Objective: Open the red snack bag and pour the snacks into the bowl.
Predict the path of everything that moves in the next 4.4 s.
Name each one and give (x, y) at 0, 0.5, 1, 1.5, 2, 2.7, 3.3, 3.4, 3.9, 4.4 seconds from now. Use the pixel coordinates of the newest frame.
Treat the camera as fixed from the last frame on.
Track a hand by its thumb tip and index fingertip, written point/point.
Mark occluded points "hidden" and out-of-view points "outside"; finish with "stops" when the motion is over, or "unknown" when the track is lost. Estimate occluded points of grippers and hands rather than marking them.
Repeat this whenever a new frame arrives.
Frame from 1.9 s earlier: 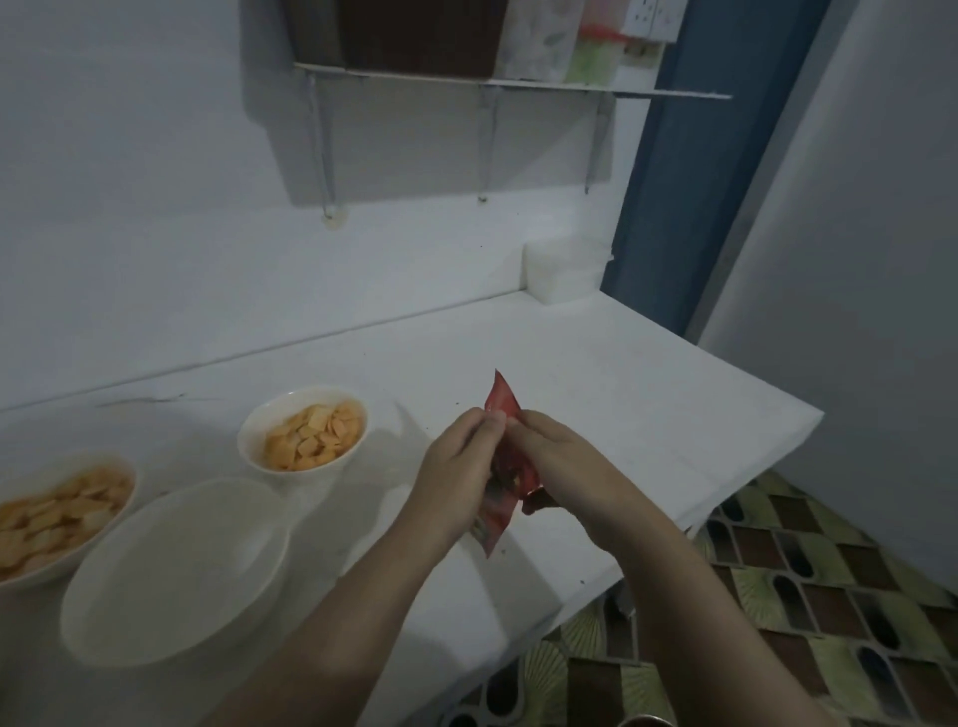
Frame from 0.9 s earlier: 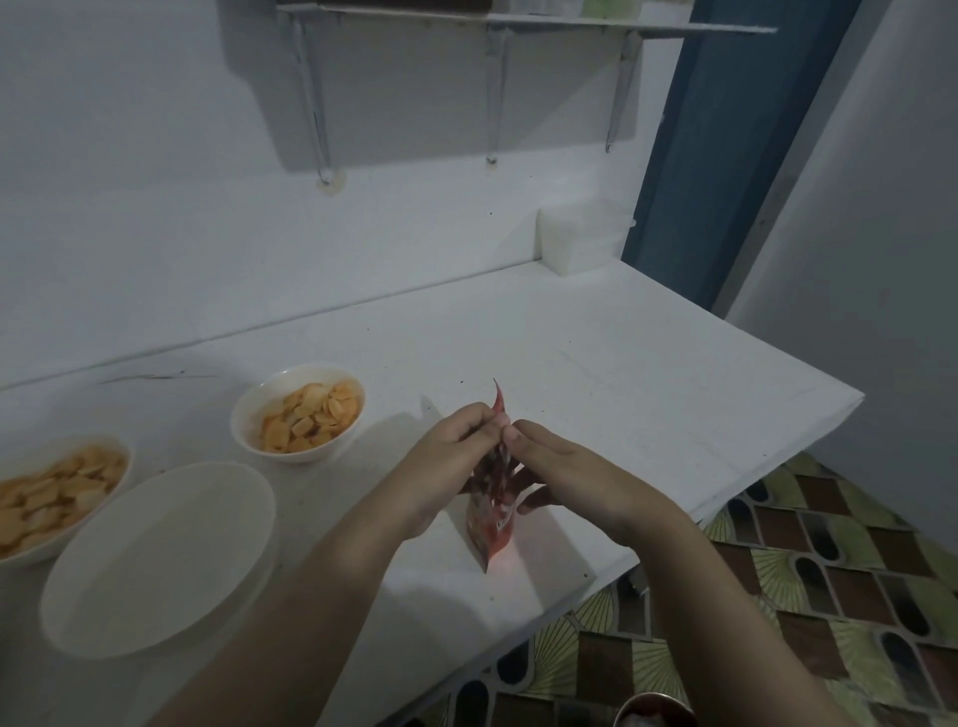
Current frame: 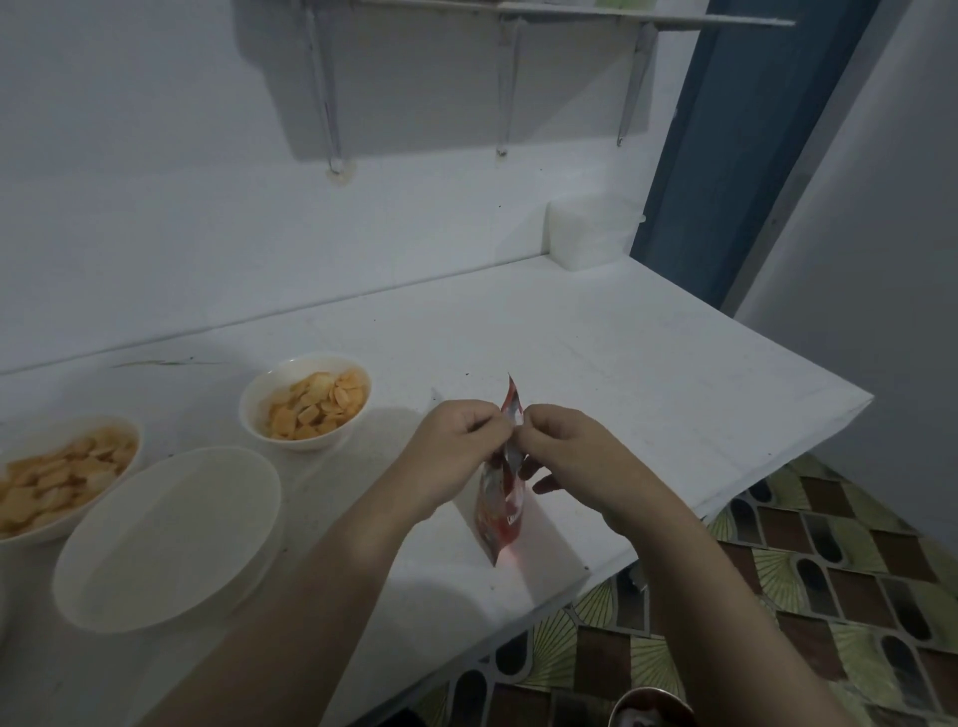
red Nips snack bag: (501, 477) (503, 463) (534, 383) (336, 373) outside outside (26, 473) (25, 476) (25, 480) (43, 500)
left hand: (503, 423)/(500, 454) (507, 412)/(493, 443) (459, 379)/(473, 378) (296, 363)/(315, 365) outside outside outside outside outside outside
right hand: (516, 433)/(522, 458) (521, 422)/(538, 448) (579, 340)/(572, 377) (367, 343)/(395, 388) (63, 401)/(54, 412) (77, 388)/(68, 397) (154, 442)/(146, 454) (155, 446)/(146, 457) (163, 447)/(149, 457) (62, 443)/(51, 436)

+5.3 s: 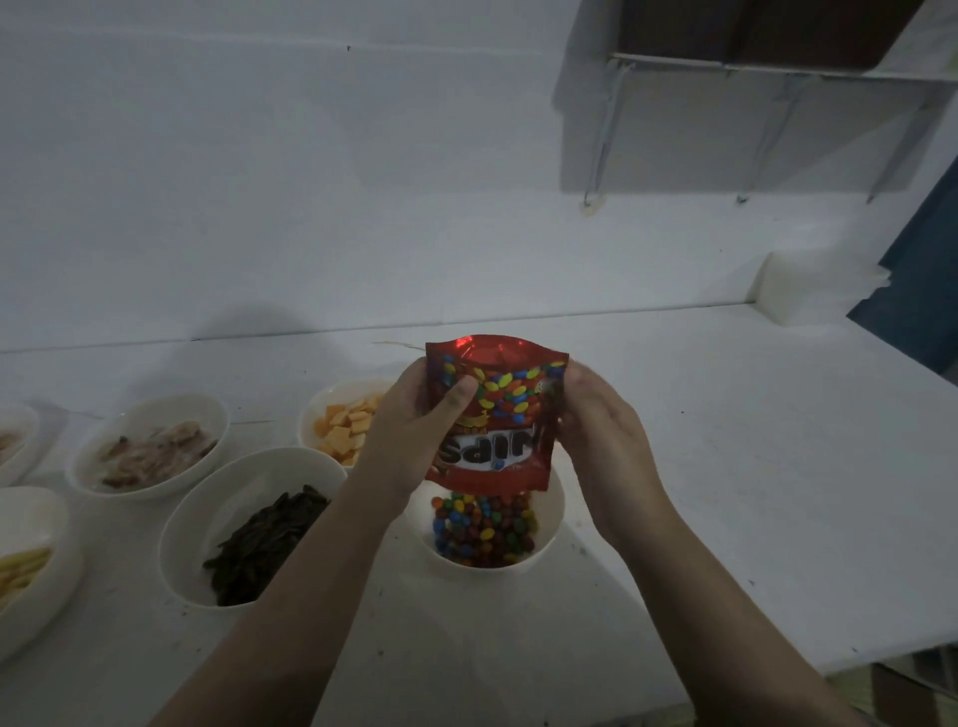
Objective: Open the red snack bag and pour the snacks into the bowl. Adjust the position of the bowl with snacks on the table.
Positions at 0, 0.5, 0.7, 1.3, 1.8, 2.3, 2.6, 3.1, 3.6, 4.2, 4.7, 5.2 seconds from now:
red Nips snack bag: (494, 415) (504, 430) (523, 399) (511, 410) (484, 384) (768, 483) outside outside outside outside hidden hidden
left hand: (474, 378)/(471, 360) (485, 390)/(483, 378) (496, 413)/(496, 407) (468, 376)/(484, 368) (428, 342)/(455, 338) (654, 441)/(671, 448) outside outside outside outside outside outside
right hand: (570, 366)/(546, 349) (538, 386)/(533, 381) (565, 358)/(562, 356) (551, 364)/(549, 360) (531, 440)/(524, 430) (862, 586)/(860, 563) outside outside outside outside outside (196, 574)/(166, 624)

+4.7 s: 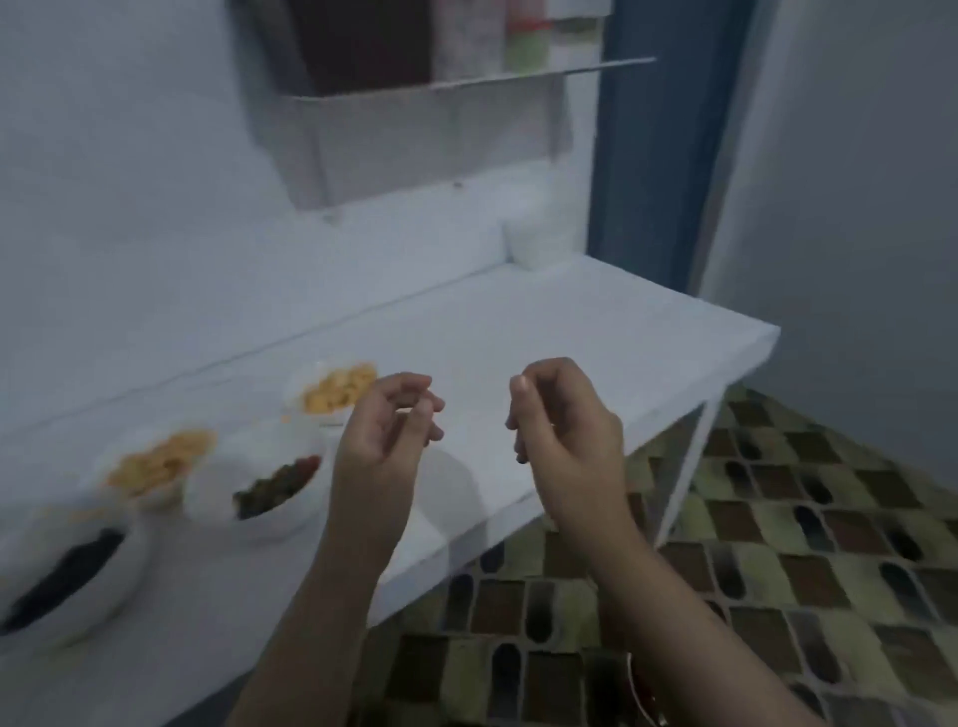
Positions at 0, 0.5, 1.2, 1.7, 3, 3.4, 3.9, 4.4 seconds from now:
small white bowl of orange crackers: (154, 465) (154, 465) (154, 465) (154, 465) (154, 465) (154, 465) (154, 465) (120, 466)
small white bowl of wrapped candies: outside outside outside outside (3, 453) (12, 457) stops
left hand: (425, 401)/(434, 388) outside outside outside outside outside (80, 444)/(104, 444) (164, 476)/(187, 464)
right hand: (521, 381)/(516, 400) outside outside outside outside outside (128, 409)/(126, 417) (273, 405)/(272, 407)

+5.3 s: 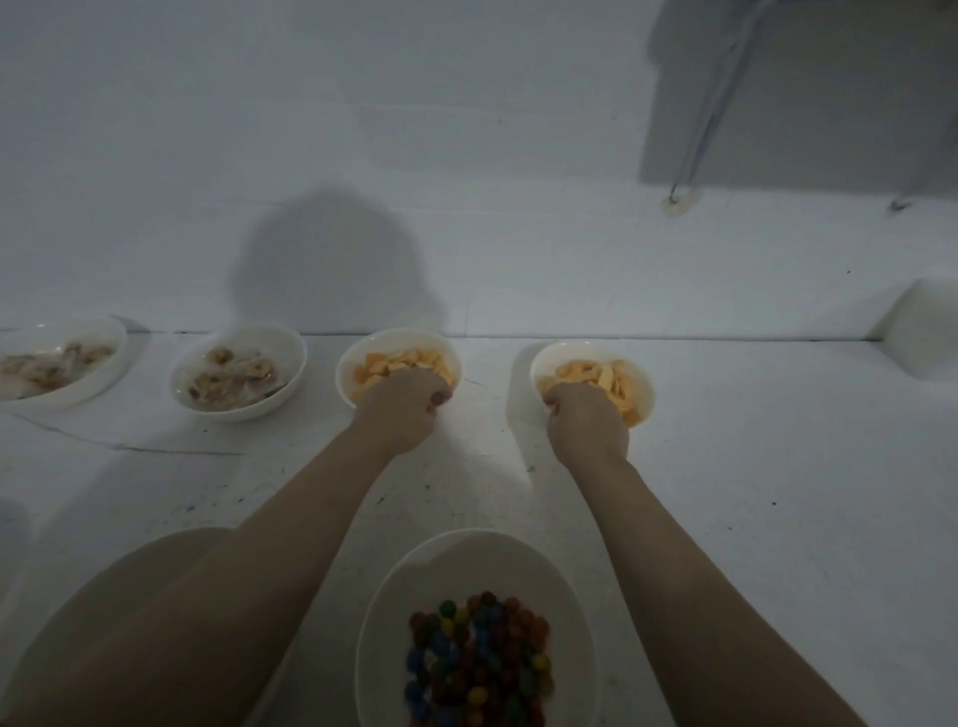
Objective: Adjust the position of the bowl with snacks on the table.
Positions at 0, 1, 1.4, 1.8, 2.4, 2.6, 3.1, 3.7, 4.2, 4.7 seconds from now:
large white bowl for colorful candies: (476, 642) (476, 642) (528, 606) (537, 489) stops
large white bowl of dark snacks: (142, 630) (142, 630) (171, 624) (292, 497) (302, 493) (300, 491) (300, 491) (301, 493) (270, 481) (261, 481)
left hand: (422, 405)/(444, 403) (290, 523)/(264, 570) (304, 588)/(286, 593) (317, 547)/(324, 553) (319, 550)/(330, 552) (301, 574)/(316, 529) (51, 604)/(32, 541) outside/(42, 498) (22, 539)/(77, 470) (45, 531)/(99, 465)
right hand: (571, 411)/(549, 394) (377, 550)/(382, 543) (394, 594)/(392, 588) (505, 558)/(469, 517) (500, 570)/(478, 530) (449, 582)/(426, 555) (208, 573)/(174, 550) (203, 542)/(225, 499) (195, 526)/(202, 511) (185, 526)/(191, 509)

